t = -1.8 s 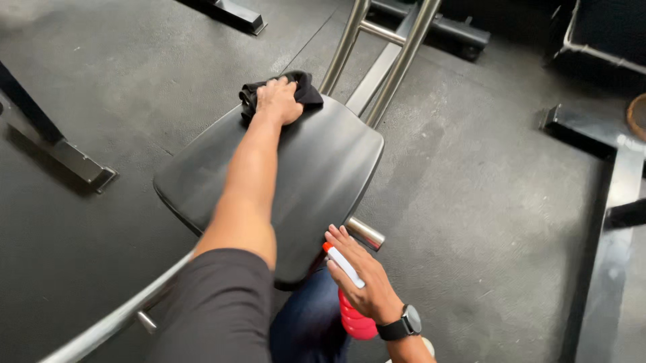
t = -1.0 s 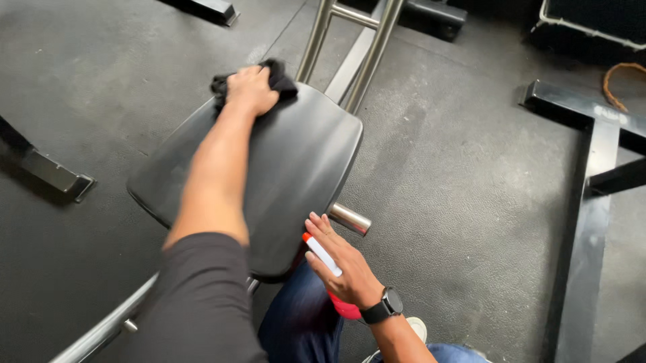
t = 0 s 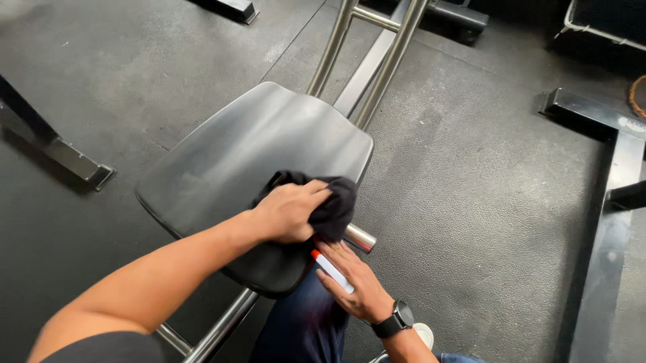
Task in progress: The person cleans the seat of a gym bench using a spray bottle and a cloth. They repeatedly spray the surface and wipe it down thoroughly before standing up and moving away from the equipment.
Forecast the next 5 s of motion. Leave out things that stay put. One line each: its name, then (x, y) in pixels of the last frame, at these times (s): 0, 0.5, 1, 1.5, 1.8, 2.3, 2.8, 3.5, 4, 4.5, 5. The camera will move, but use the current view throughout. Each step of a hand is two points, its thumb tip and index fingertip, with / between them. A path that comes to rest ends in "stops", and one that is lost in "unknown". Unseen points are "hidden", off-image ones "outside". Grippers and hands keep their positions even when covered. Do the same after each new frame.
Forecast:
black cloth: (315, 202) (358, 113) (225, 221) (320, 97) (328, 100) (213, 131) (292, 79) (328, 124) (346, 136) (300, 91) (252, 137)
red spray bottle with white head: (336, 281) (346, 283) (339, 272) (352, 271) (349, 272) (337, 278) (350, 274) (344, 269) (344, 274) (343, 269) (342, 265)
left hand: (311, 222)/(328, 199) (382, 122)/(375, 105) (238, 251)/(226, 213) (347, 110)/(336, 77) (350, 114)/(352, 82) (236, 144)/(216, 113) (314, 84)/(306, 68) (341, 145)/(350, 120) (365, 150)/(364, 135) (317, 97)/(313, 86) (259, 147)/(266, 125)
right hand: (319, 275)/(316, 244) (325, 259)/(324, 224) (323, 269)/(318, 234) (330, 248)/(327, 217) (329, 249)/(329, 216) (318, 270)/(312, 235) (326, 248)/(322, 218) (323, 257)/(321, 224) (324, 260)/(322, 227) (323, 258)/(321, 224) (325, 256)/(325, 221)

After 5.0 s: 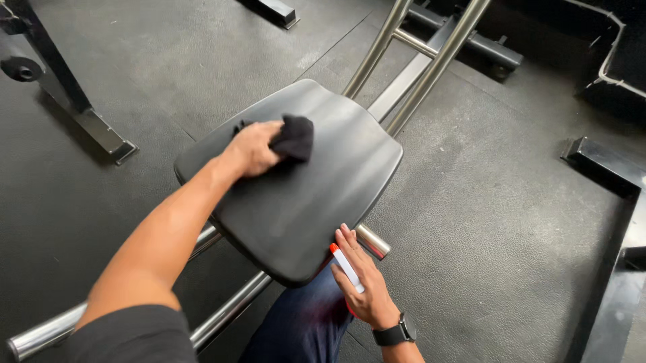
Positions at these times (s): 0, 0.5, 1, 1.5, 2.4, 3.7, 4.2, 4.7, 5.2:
black cloth: (280, 140) (303, 197) (251, 114) (326, 89) (362, 142) (382, 146) (318, 230) (344, 223) (225, 194)
red spray bottle with white head: (349, 280) (356, 291) (354, 285) (356, 280) (354, 292) (422, 323) (423, 316) (401, 295) (372, 293)
left hand: (285, 151)/(295, 131) (301, 219)/(329, 189) (262, 119)/(258, 103) (346, 90)/(338, 79) (386, 164)/(387, 135) (406, 163)/(407, 132) (329, 259)/(355, 215) (356, 251)/(381, 215) (230, 217)/(222, 192)
right hand: (333, 269)/(338, 234) (340, 271)/(341, 237) (336, 266)/(341, 230) (337, 256)/(339, 225) (334, 271)/(339, 238) (420, 296)/(425, 281) (416, 294)/(423, 279) (406, 273)/(412, 255) (375, 275)/(374, 258)

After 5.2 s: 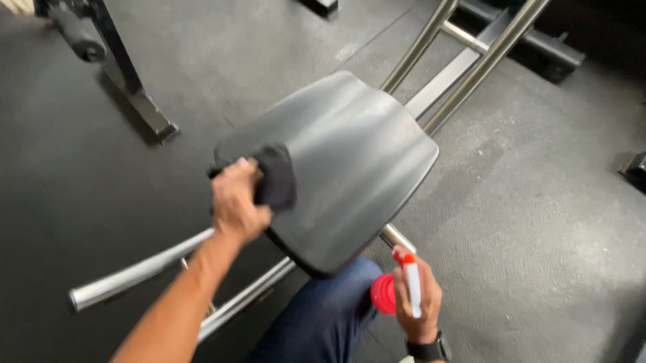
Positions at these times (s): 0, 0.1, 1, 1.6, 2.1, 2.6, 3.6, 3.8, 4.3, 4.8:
black cloth: (261, 178) (303, 224) (377, 80) (381, 105) (329, 234) (420, 153) (262, 190) (244, 146) (239, 126) (263, 105)
red spray bottle with white head: (396, 288) (385, 285) (358, 268) (356, 276) (435, 298) (456, 291) (360, 264) (360, 263) (362, 259) (356, 265)
left hand: (265, 200)/(260, 176) (306, 255)/(317, 225) (388, 87)/(399, 80) (393, 114)/(394, 106) (310, 261)/(354, 248) (444, 184)/(445, 165) (256, 206)/(237, 177) (250, 165)/(221, 148) (234, 126)/(215, 110) (271, 109)/(260, 108)
right hand: (400, 271)/(401, 255) (395, 277)/(392, 255) (358, 252)/(352, 228) (349, 262)/(343, 239) (457, 280)/(424, 270) (479, 269)/(463, 258) (369, 245)/(353, 228) (372, 241)/(377, 205) (371, 242)/(358, 222) (357, 252)/(345, 231)

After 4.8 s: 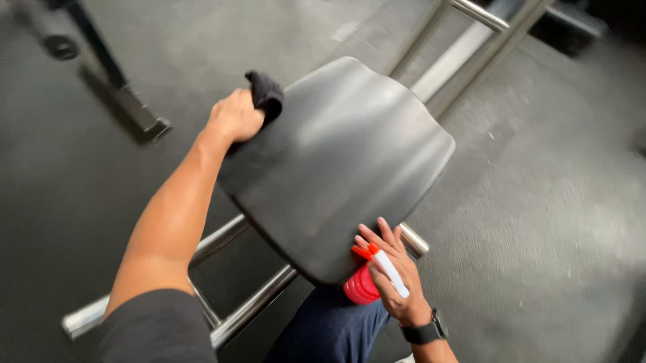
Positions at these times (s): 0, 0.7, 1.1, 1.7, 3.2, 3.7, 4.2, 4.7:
black cloth: (258, 102) (305, 111) (283, 120) (251, 190) (337, 179) (413, 109) (315, 242) (425, 156)
red spray bottle with white head: (371, 277) (372, 289) (369, 287) (373, 286) (378, 288) (380, 287) (396, 302) (454, 305)
left hand: (268, 106)/(255, 105) (331, 134)/(318, 97) (302, 136)/(303, 107) (262, 211)/(267, 174) (335, 207)/(362, 176) (430, 130)/(441, 106) (304, 265)/(333, 237) (436, 183)/(450, 166)
right hand: (372, 264)/(357, 240) (372, 270)/(355, 251) (361, 275)/(352, 248) (368, 278)/(354, 252) (374, 274)/(359, 249) (374, 270)/(369, 244) (399, 272)/(384, 270) (482, 282)/(463, 264)

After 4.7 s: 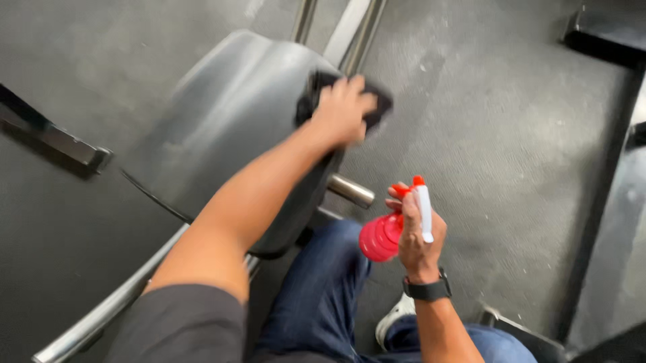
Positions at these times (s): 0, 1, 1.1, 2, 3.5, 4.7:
black cloth: (343, 103) (289, 209) (283, 223) (271, 244) (302, 171) hidden
red spray bottle with white head: (394, 227) (407, 215) (409, 215) (402, 195) (402, 162) (448, 235)
left hand: (362, 125)/(369, 105) (297, 248)/(325, 216) (290, 261)/(317, 228) (269, 294)/(304, 248) (311, 189)/(319, 149) unknown
right hand: (409, 197)/(395, 189) (429, 180)/(414, 174) (432, 180)/(416, 173) (419, 161)/(405, 158) (418, 121)/(409, 105) (451, 200)/(436, 191)

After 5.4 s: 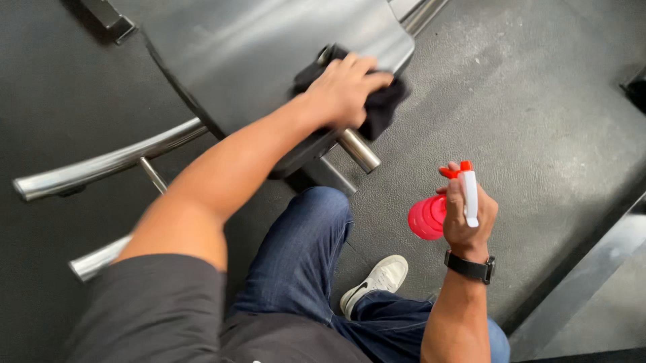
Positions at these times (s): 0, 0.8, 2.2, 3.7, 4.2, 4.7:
black cloth: (353, 90) (385, 63) (317, 143) (372, 132) (383, 123) (393, 113)
red spray bottle with white head: (441, 209) (443, 227) (445, 219) (434, 228) (424, 226) (422, 228)
left hand: (354, 108)/(386, 79) (399, 84)/(423, 55) (349, 163)/(356, 157) (366, 133)/(371, 125) (384, 124)/(382, 115) (395, 106)/(392, 93)
right hand: (455, 182)/(446, 167) (451, 212)/(444, 204) (440, 197)/(446, 182) (436, 205)/(431, 201) (422, 205)/(422, 189) (415, 208)/(418, 192)

